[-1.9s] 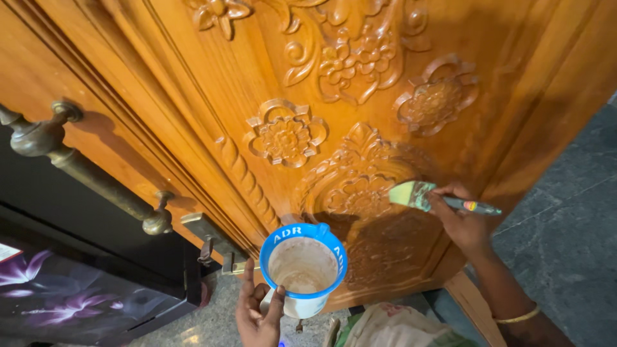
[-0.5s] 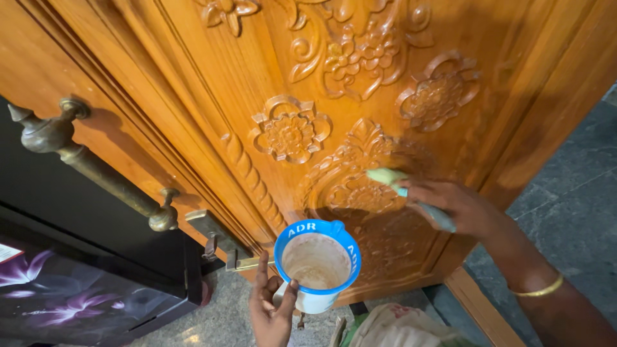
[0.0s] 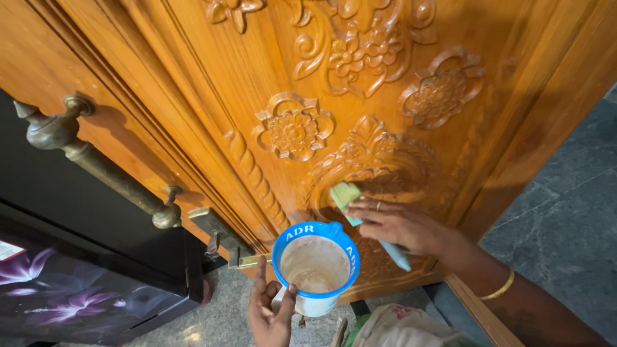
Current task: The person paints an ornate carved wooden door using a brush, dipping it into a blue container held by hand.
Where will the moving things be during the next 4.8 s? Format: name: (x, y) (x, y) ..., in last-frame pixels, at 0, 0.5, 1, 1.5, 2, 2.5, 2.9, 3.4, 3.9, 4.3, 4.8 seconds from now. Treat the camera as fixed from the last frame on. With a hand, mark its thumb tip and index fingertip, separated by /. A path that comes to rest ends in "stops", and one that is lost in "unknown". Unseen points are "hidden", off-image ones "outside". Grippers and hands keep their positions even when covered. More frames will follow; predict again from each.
teal paintbrush with pale green bristles: (367, 224) (436, 193) (346, 230) (446, 208) (371, 204) (374, 208) (395, 179) (387, 185) (371, 182) (350, 201) (357, 198)
right hand: (366, 229)/(360, 227) (426, 204)/(418, 180) (359, 248)/(335, 233) (443, 215)/(442, 203) (362, 216)/(365, 211) (370, 214)/(370, 208) (385, 180)/(389, 178) (372, 183)/(380, 175) (372, 197)/(370, 185) (351, 220)/(344, 203) (349, 207)/(347, 194)

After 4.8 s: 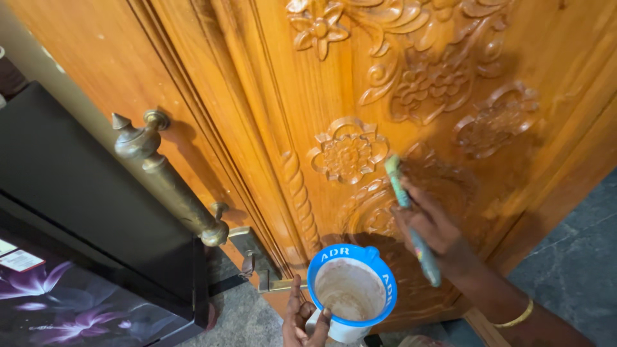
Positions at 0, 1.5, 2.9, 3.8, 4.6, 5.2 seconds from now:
teal paintbrush with pale green bristles: (409, 216) (469, 181) (518, 129) (446, 254) (406, 260) (470, 246)
white plastic mug with blue ADR rim: (351, 290) (376, 273) (392, 262) (385, 267) (404, 269) (397, 283)
left hand: (326, 313)/(294, 279) (351, 297)/(318, 262) (361, 283)/(326, 248) (351, 306)/(308, 254) (378, 314)/(340, 262) (375, 310)/(339, 269)
right hand: (398, 225)/(399, 212) (466, 176)/(472, 173) (495, 141)/(506, 99) (437, 280)/(430, 255) (392, 266)/(411, 256) (452, 249)/(461, 237)

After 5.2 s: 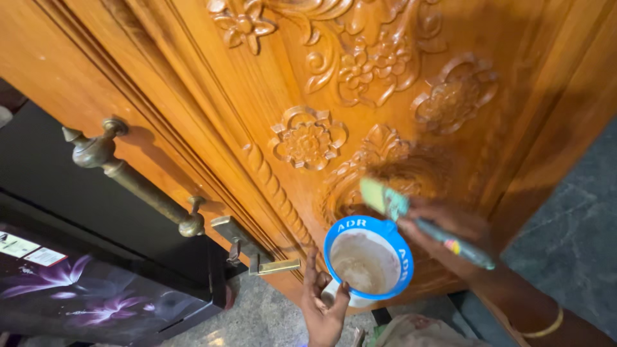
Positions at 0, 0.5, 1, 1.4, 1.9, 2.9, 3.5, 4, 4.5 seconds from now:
teal paintbrush with pale green bristles: (420, 222) (384, 193) (379, 198) (388, 185) (417, 176) (376, 183) (459, 149) (410, 177) (418, 193)
white plastic mug with blue ADR rim: (367, 260) (357, 265) (358, 262) (354, 266) (340, 272) (337, 272) (342, 271) (356, 275) (367, 280)
left hand: (347, 286)/(313, 250) (337, 291)/(302, 259) (337, 289)/(302, 257) (334, 289)/(298, 259) (318, 297)/(285, 266) (312, 295)/(280, 263) (319, 294)/(284, 264) (330, 298)/(297, 264) (337, 298)/(303, 266)
right hand: (405, 225)/(412, 214) (377, 201)/(379, 192) (369, 207)/(370, 198) (382, 190)/(384, 182) (409, 171)/(414, 169) (364, 177)/(368, 171) (446, 134)/(454, 139) (391, 184)/(393, 179) (408, 196)/(411, 188)

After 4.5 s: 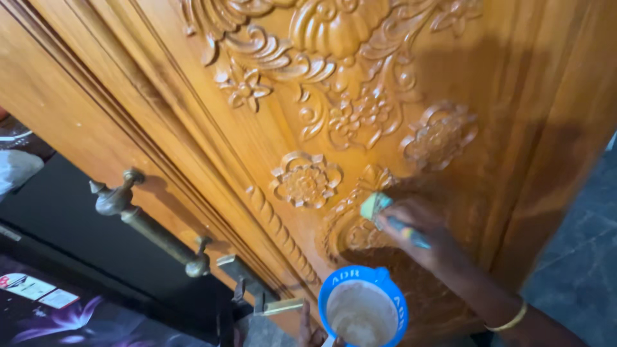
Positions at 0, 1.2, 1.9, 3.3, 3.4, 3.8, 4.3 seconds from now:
teal paintbrush with pale green bristles: (393, 221) (438, 204) (423, 206) (448, 170) (446, 181) (440, 189) (422, 209)
white plastic mug with blue ADR rim: (362, 309) (376, 304) (386, 300) (395, 285) (388, 275) (377, 277) (385, 281)
left hand: (333, 329)/(298, 296) (356, 331)/(313, 305) (370, 327)/(326, 303) (379, 321)/(335, 291) (374, 315)/(327, 285) (366, 319)/(319, 290) (372, 319)/(329, 290)
right hand: (385, 224)/(386, 217) (439, 207)/(441, 205) (419, 220)/(412, 201) (444, 183)/(438, 170) (449, 195)/(440, 187) (429, 199)/(426, 184) (409, 211)/(412, 197)

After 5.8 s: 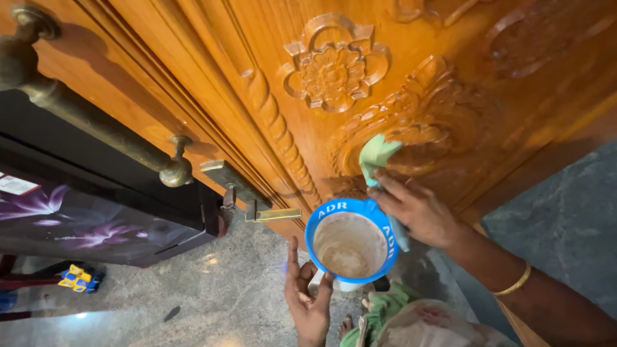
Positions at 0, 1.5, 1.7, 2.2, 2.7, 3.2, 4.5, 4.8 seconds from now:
teal paintbrush with pale green bristles: (382, 191) (364, 194) (369, 196) (372, 201) (384, 202) (383, 267) (382, 217) (372, 195)
white plastic mug with blue ADR rim: (351, 243) (327, 256) (325, 255) (333, 263) (315, 272) (332, 251) (321, 267) (318, 266)
left hand: (330, 277)/(291, 242) (306, 283)/(274, 247) (304, 281)/(272, 245) (310, 289)/(283, 251) (293, 296)/(265, 258) (307, 280)/(279, 239) (300, 289)/(270, 253) (298, 290)/(270, 254)
right hand: (392, 212)/(371, 190) (362, 205)/(360, 194) (366, 209)/(362, 195) (365, 205)/(365, 193) (375, 201)/(379, 193) (372, 269)/(372, 250) (374, 220)/(376, 207) (368, 211)/(369, 196)

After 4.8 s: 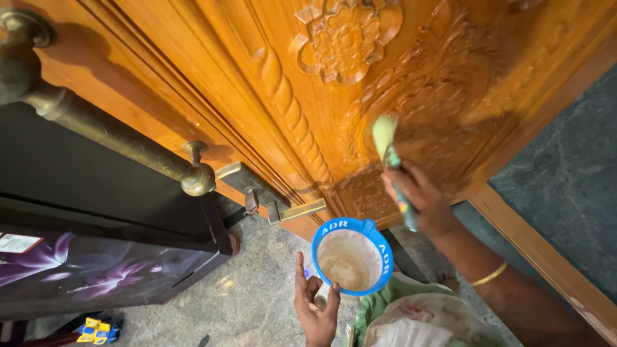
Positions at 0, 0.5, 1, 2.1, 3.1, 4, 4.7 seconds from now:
teal paintbrush with pale green bristles: (394, 172) (409, 174) (379, 181) (382, 149) (355, 195) (367, 114) (341, 44)
white plastic mug with blue ADR rim: (351, 259) (353, 260) (349, 262) (346, 271) (344, 281) (342, 273) (346, 264)
left hand: (335, 287)/(299, 257) (337, 288)/(301, 255) (333, 288)/(297, 257) (329, 300)/(292, 270) (329, 311)/(289, 282) (329, 302)/(284, 279) (333, 298)/(287, 275)
right hand: (393, 188)/(392, 172) (399, 171)/(403, 161) (370, 185)/(372, 171) (371, 153)/(374, 147) (347, 199)/(344, 191) (346, 105)/(352, 97) (303, 30)/(308, 8)

